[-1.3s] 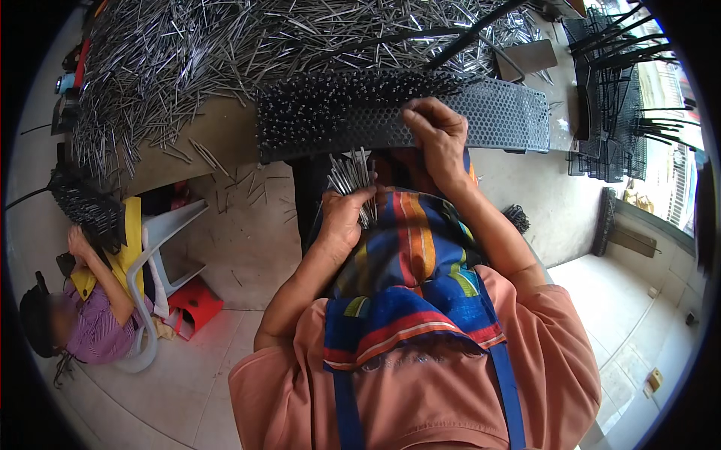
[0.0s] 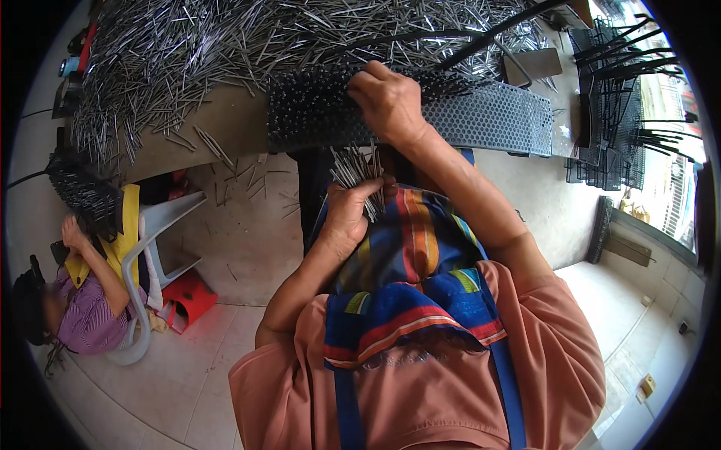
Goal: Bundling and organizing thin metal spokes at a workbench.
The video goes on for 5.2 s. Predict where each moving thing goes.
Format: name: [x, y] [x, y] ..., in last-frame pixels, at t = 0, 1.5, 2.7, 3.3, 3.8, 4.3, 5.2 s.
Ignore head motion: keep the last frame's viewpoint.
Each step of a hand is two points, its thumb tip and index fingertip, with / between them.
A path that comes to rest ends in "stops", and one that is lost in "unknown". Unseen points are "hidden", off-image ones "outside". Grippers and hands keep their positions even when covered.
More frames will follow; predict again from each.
bundle of thin metal spokes: [360, 174] [370, 165] [372, 165] [372, 166] [372, 164] [380, 163] [376, 173]
left hand: [383, 181]/[382, 169] [390, 170]/[389, 160] [394, 171]/[392, 159] [392, 173]/[390, 162] [392, 170]/[391, 159] [399, 172]/[400, 158] [397, 187]/[397, 178]
right hand: [355, 92]/[356, 86] [409, 101]/[409, 96] [396, 121]/[397, 110] [383, 99]/[389, 97] [390, 109]/[399, 105] [408, 137]/[408, 139] [408, 105]/[410, 97]

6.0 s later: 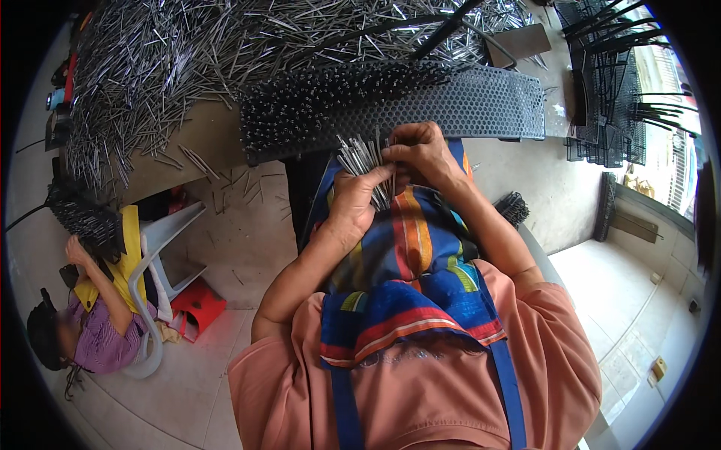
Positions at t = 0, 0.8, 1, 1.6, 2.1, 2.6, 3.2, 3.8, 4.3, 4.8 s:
bundle of thin metal spokes: [365, 161] [367, 161] [366, 158] [371, 156] [371, 160] [369, 160] [362, 160] [351, 184] [340, 174] [335, 170]
left hand: [389, 164]/[390, 152] [388, 168]/[389, 156] [386, 164]/[389, 155] [393, 162]/[393, 150] [388, 169]/[390, 156] [387, 166]/[389, 156] [386, 167]/[388, 155] [367, 191]/[369, 184] [358, 180]/[360, 169] [358, 169]/[361, 158]
right hand: [387, 152]/[390, 152] [405, 101]/[408, 95] [400, 108]/[403, 101] [401, 129]/[403, 124] [426, 96]/[430, 92] [409, 98]/[412, 91] [392, 147]/[398, 145] [363, 109]/[365, 103] [344, 114]/[345, 106] [369, 131]/[372, 130]

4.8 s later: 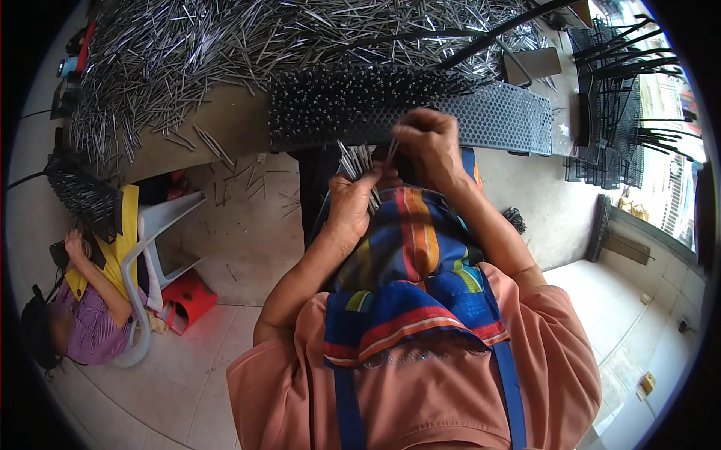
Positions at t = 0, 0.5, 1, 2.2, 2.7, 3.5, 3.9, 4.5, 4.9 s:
bundle of thin metal spokes: [357, 165] [366, 168] [367, 165] [371, 160] [390, 179] [385, 160] [379, 160] [389, 163] [386, 175]
left hand: [380, 166]/[384, 156] [382, 174]/[384, 161] [387, 170]/[389, 159] [393, 167]/[393, 152] [400, 188]/[407, 182] [401, 164]/[403, 158] [394, 165]/[398, 156] [408, 169]/[411, 159] [398, 185]/[404, 174]
right hand: [396, 131]/[399, 130] [395, 107]/[397, 100] [391, 109]/[391, 101] [397, 134]/[402, 133] [424, 108]/[425, 103] [409, 108]/[410, 102] [413, 112]/[408, 92] [411, 148]/[412, 152] [440, 108]/[442, 104]

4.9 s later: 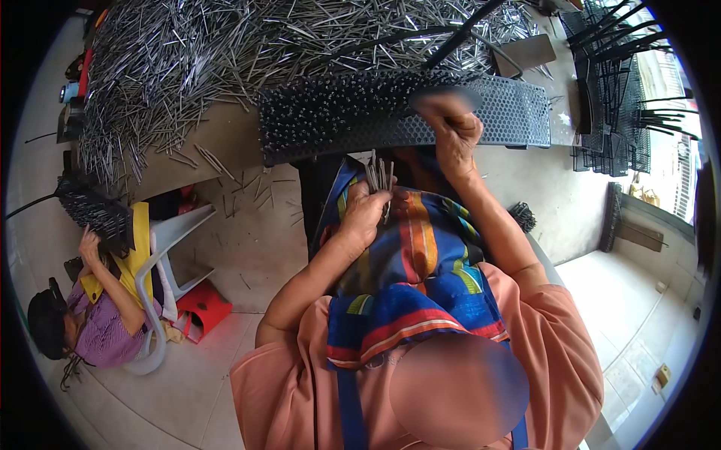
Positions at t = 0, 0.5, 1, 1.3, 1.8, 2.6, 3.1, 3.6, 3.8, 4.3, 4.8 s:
bundle of thin metal spokes: [380, 180] [381, 169] [382, 165] [384, 166] [380, 170] [383, 167] [378, 169] [357, 180] stops
left hand: [392, 189]/[397, 178] [394, 176]/[396, 162] [398, 171]/[399, 156] [400, 170]/[405, 160] [395, 177]/[397, 165] [394, 174]/[396, 162] [393, 176]/[394, 162] [367, 183]/[371, 172] stops
right hand: [424, 109]/[425, 104] [414, 112]/[415, 105] [410, 127]/[413, 124] [411, 145]/[416, 152] [432, 110]/[435, 104] [419, 107]/[422, 102] [413, 125]/[414, 116] [384, 115]/[387, 111] [368, 114]/[370, 108] [367, 120]/[369, 113] [357, 123]/[355, 112]

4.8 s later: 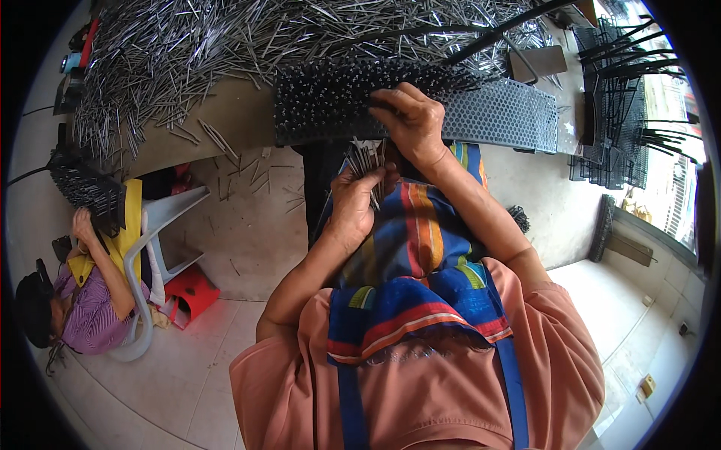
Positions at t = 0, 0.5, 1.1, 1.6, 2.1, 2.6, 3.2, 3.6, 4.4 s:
bundle of thin metal spokes: [366, 164] [365, 162] [366, 163] [373, 164] [386, 167] [383, 159] [380, 156] [378, 152] [384, 156]
left hand: [382, 169]/[382, 157] [381, 163]/[381, 151] [380, 163]/[380, 151] [390, 164]/[390, 151] [390, 182]/[396, 170] [392, 164]/[394, 155] [390, 162]/[391, 152] [387, 159]/[389, 150] [395, 162]/[397, 150]
right hand: [379, 109]/[378, 98] [386, 115]/[386, 106] [374, 104]/[376, 92] [389, 149]/[392, 148] [407, 102]/[412, 98] [404, 104]/[409, 98] [399, 109]/[401, 104] [393, 107]/[391, 99] [399, 138]/[403, 135]

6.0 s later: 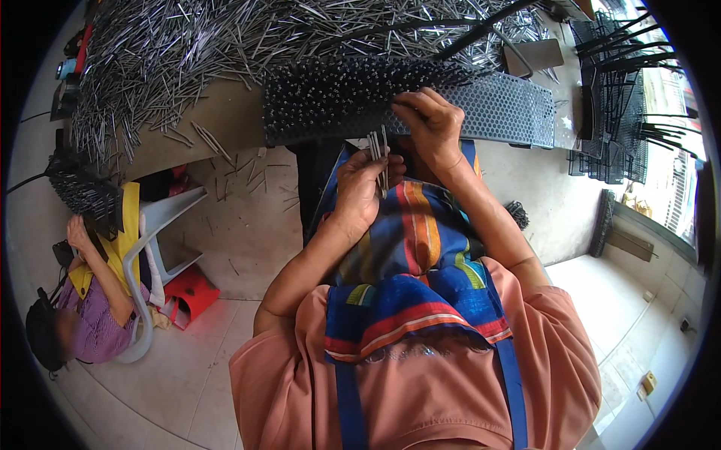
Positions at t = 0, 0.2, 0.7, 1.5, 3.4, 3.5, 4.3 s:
left hand: [384, 157]/[389, 148] [383, 154]/[388, 148] [396, 157]/[403, 152] [388, 158]/[395, 147] [407, 160]/[415, 156] stops
right hand: [400, 107]/[402, 98] [401, 107]/[401, 98] [398, 137]/[400, 138] [423, 99]/[428, 95] [449, 106]/[452, 101] [449, 106]/[451, 101] [431, 114]/[432, 107]

